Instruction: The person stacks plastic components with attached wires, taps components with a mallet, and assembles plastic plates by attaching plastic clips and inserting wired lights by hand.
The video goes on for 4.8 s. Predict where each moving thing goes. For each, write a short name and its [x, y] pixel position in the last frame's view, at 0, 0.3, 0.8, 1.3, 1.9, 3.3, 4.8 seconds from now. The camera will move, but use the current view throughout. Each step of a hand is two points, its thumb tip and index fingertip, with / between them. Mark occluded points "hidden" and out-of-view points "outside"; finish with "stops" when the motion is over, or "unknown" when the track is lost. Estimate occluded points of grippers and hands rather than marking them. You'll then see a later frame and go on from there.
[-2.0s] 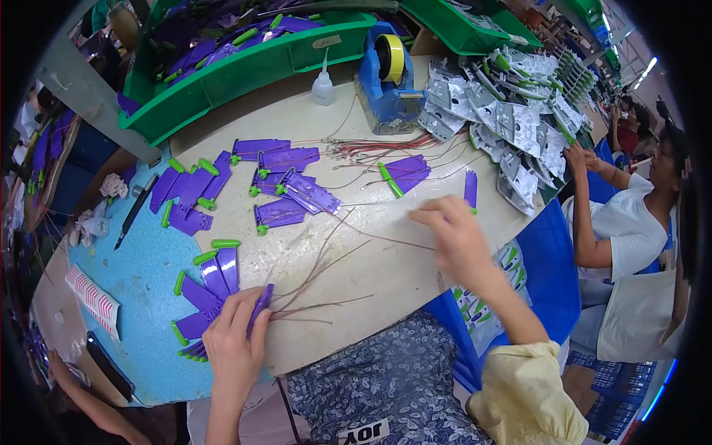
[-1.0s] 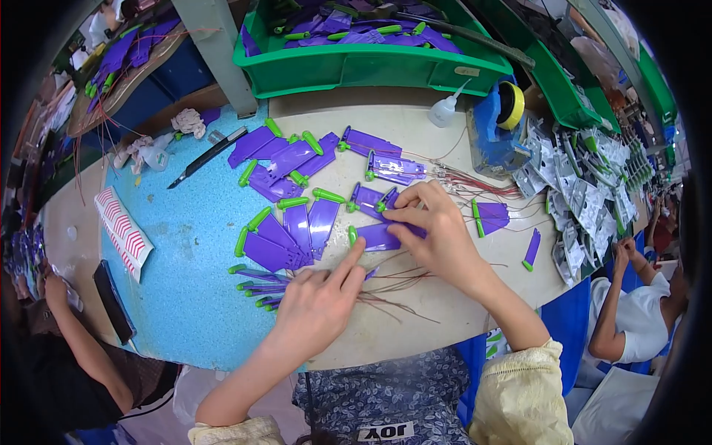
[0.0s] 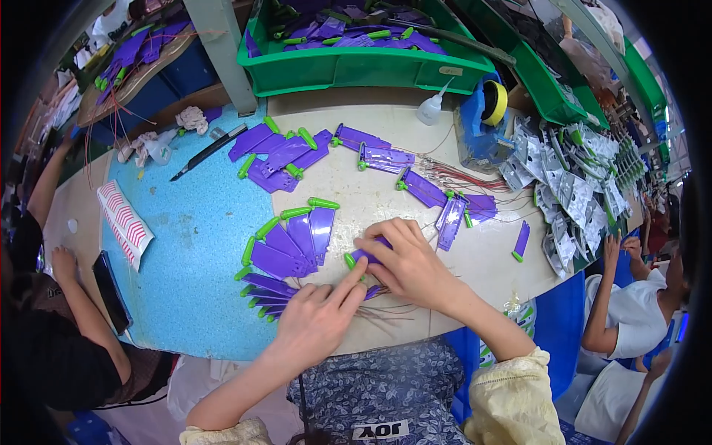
bunch of purple wings with green tips: [287, 296] [288, 296] [289, 293] [290, 298] [288, 278] stops
wired purple wing with green tip: [369, 254] [376, 285] [364, 288] [379, 287] [408, 295] [408, 303] [411, 307]
left hand: [346, 310]/[356, 289] [343, 287]/[336, 266] [365, 292]/[349, 269] [380, 303]/[357, 289] [367, 306]/[361, 291] [399, 305]/[395, 297] [395, 304]/[396, 305]
right hand: [371, 269]/[365, 245] [365, 286]/[374, 269] [373, 301]/[378, 281] [387, 294]/[387, 284] [401, 308]/[397, 273] [401, 312]/[403, 297] [435, 324]/[436, 313]

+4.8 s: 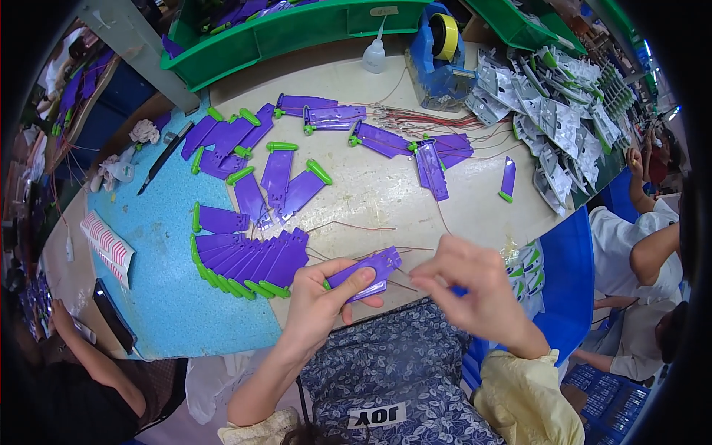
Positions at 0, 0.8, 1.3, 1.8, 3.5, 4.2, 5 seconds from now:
wired purple wing with green tip: [365, 274] [392, 247] [363, 297] [349, 263] [380, 278] [372, 218] [368, 294]
purple wing half with wired light: [431, 169] [410, 228] [384, 241] [390, 244] [383, 264] hidden hidden
purple wing half with wired light: [382, 140] [382, 140] [382, 140] [382, 140] [382, 140] [388, 198] [382, 244]
purple wing cover with green tip: [507, 179] [515, 183] [407, 239] [390, 237] [394, 258] hidden hidden
purple wing cover with green tip: [455, 155] [455, 155] [455, 155] [455, 155] [455, 155] [449, 174] [384, 240]
left hand: [370, 270]/[375, 270] [389, 254]/[377, 246] [359, 309]/[358, 293] [348, 270]/[342, 262] [388, 255]/[390, 264] [373, 231]/[365, 217] [354, 306]/[352, 293]
right hand: [417, 286]/[414, 274] [517, 195]/[506, 178] [399, 241]/[392, 230] [386, 247]/[391, 225] [413, 287]/[411, 282] [462, 191]/[453, 174] [375, 234]/[373, 230]

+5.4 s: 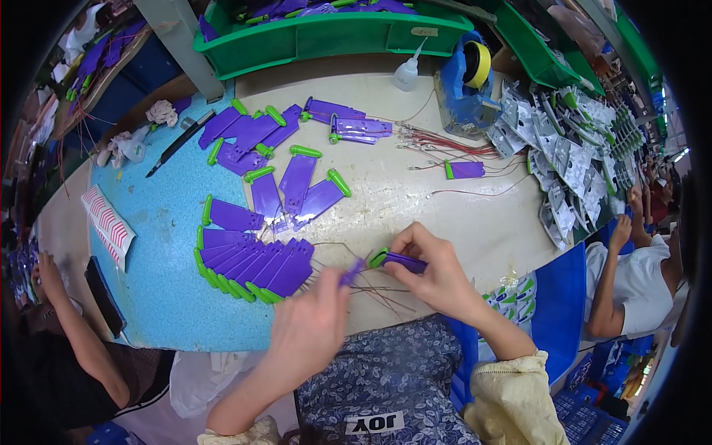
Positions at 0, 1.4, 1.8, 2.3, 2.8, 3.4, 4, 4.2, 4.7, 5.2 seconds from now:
wired purple wing with green tip: [349, 276] [373, 309] [388, 305] [371, 235] [377, 298] [362, 280] [343, 258] [354, 265] [354, 295] [396, 268]
purple wing half with wired light: [400, 263] [386, 287] [394, 302] hidden hidden hidden hidden hidden hidden hidden
purple wing half with wired light: [362, 130] [362, 130] [363, 127] [368, 195] [374, 218] [370, 227] [371, 249] [366, 273] [364, 279] hidden
purple wing half with wired light: [333, 111] [333, 111] [333, 111] [333, 111] [333, 111] [333, 111] [333, 111] [333, 111] [333, 111] [351, 145]
purple wing cover with green tip: [400, 261] [393, 284] [397, 302] hidden hidden hidden hidden hidden hidden hidden
purple wing cover with green tip: [465, 170] [465, 170] [465, 170] [460, 172] [474, 169] [366, 220] [367, 250] [364, 274] [367, 277] hidden
left hand: [346, 292]/[340, 278] [390, 281]/[398, 289] [396, 312]/[390, 311] [369, 247]/[359, 234] [373, 305]/[369, 290] [355, 275]/[348, 261] [365, 263]/[348, 234] [354, 285]/[358, 250] [369, 272]/[377, 283] [401, 280]/[388, 267]
right hand: [389, 275]/[395, 256] [442, 276]/[443, 269] [367, 148]/[370, 107] [465, 180]/[466, 168] [479, 168]/[477, 165] [375, 227]/[370, 204] [372, 258]/[387, 228] [387, 273]/[391, 246] [427, 271]/[427, 266] [367, 166]/[372, 142]

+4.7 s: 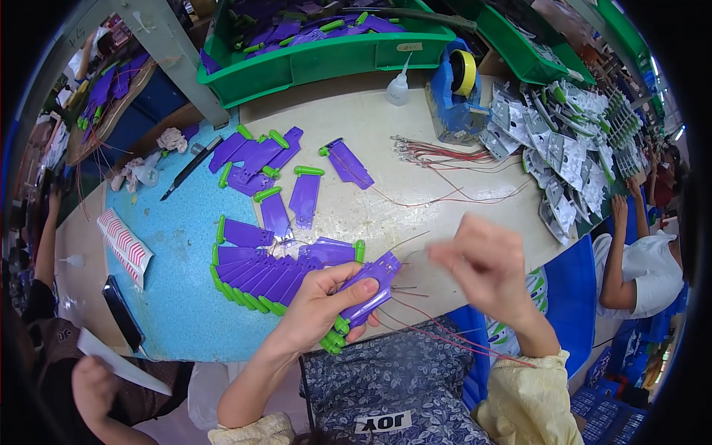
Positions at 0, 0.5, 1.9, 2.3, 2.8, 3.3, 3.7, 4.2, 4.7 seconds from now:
wired purple wing with green tip: [362, 300] [401, 276] [370, 284] stops
purple wing half with wired light: [348, 164] [352, 162] [377, 197] [377, 197] [377, 197] [377, 197] [387, 199] [380, 196] [401, 221]
purple wing cover with green tip: hidden hidden [277, 167] [281, 196] [301, 179] [382, 162] [390, 194] [380, 200] [405, 225]
purple plate with green tip: hidden hidden hidden [288, 195] [285, 204] [221, 176] [206, 131] stops
left hand: [374, 278]/[383, 289] [408, 285]/[395, 274] [264, 175]/[267, 160] [278, 197]/[272, 171] [294, 222]/[282, 154] [230, 171]/[218, 146] [325, 222]/[345, 178] [355, 232]/[357, 191] [388, 234]/[383, 220]
right hand: [427, 274]/[426, 269] [370, 180]/[373, 156] [296, 156]/[294, 146] [289, 209]/[295, 178] [304, 232]/[306, 190] [407, 190]/[392, 162] [416, 213]/[397, 186] [382, 205]/[381, 182] [398, 234]/[409, 213]

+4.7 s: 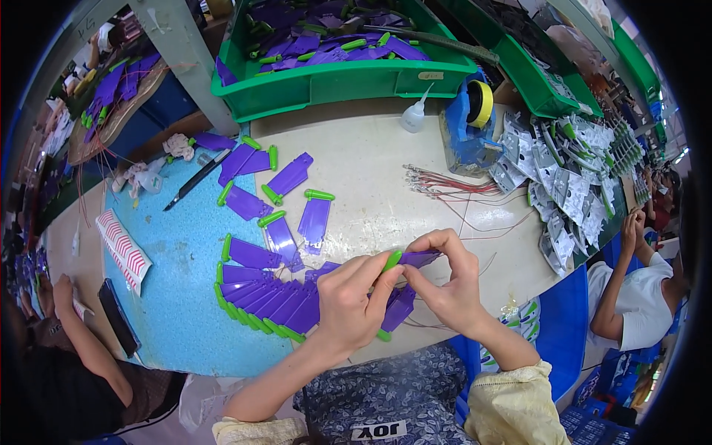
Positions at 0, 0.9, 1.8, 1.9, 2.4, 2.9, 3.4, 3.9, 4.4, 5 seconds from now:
bunch of purple wings with green tips: [267, 298] [267, 298] [267, 298] [267, 298] [267, 298] [267, 298] [267, 298] [282, 317] [366, 306] [358, 286]
wired purple wing with green tip: [395, 309] [395, 309] [395, 309] [395, 309] [369, 329] [365, 312] [363, 308] [335, 312] [386, 302] [370, 304]
purple wing half with wired light: [412, 260] [404, 296] [419, 342] [429, 333] [373, 335] hidden hidden hidden hidden hidden
purple wing with green tip: [341, 279] [341, 279] [341, 279] [341, 279] [341, 279] [428, 308] [371, 316] hidden hidden hidden
purple wing cover with green tip: [412, 259] [399, 293] [417, 338] [428, 330] [373, 331] hidden hidden hidden hidden hidden
left hand: [396, 268]/[391, 254] [401, 288]/[405, 291] [420, 345]/[417, 325] [398, 351]/[392, 318] [370, 340]/[352, 325] [361, 328]/[348, 308] [361, 325]/[345, 306] [305, 341]/[287, 306] [357, 327]/[367, 290] [258, 229]/[350, 213]
right hand: [404, 267]/[416, 247] [434, 322]/[433, 318] [427, 327]/[427, 312] [443, 322]/[442, 309] [367, 289]/[372, 256] [414, 319]/[417, 303] [404, 319]/[394, 296] [370, 309]/[343, 285] [417, 305]/[394, 274] [390, 333]/[362, 266]

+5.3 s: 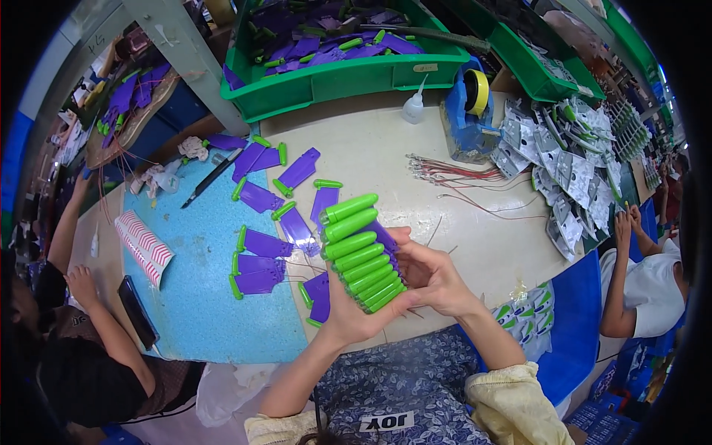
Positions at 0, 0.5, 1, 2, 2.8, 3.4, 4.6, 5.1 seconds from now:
bunch of purple wings with green tips: [363, 254] [358, 259] [352, 261] [387, 265] [216, 150] [140, 94] [134, 99] [134, 99]
wired purple wing with green tip: [373, 278] [367, 282] [361, 285] [383, 290] [228, 170] hidden hidden hidden
purple wing with green tip: [266, 244] [266, 244] [266, 244] [266, 244] [266, 244] [266, 244] [266, 244] [327, 277]
wired purple wing with green tip: hidden hidden [390, 291] [443, 218] stops
pair of purple wings with green tips: [258, 274] [258, 274] [258, 274] [258, 274] [258, 274] [258, 274] [319, 273] [333, 281]
left hand: [416, 299]/[387, 229] [409, 289]/[379, 244] [403, 279]/[363, 248] [407, 297]/[376, 245] [272, 157]/[243, 126] [139, 71]/[115, 100] [306, 293]/[314, 268] [305, 291]/[327, 262]
right hand: [393, 307]/[376, 240] [391, 296]/[389, 258] [392, 293]/[400, 283] [373, 319]/[378, 232] [381, 239]/[378, 230] [381, 233]/[378, 224] [338, 275]/[321, 256] [358, 276]/[341, 256]

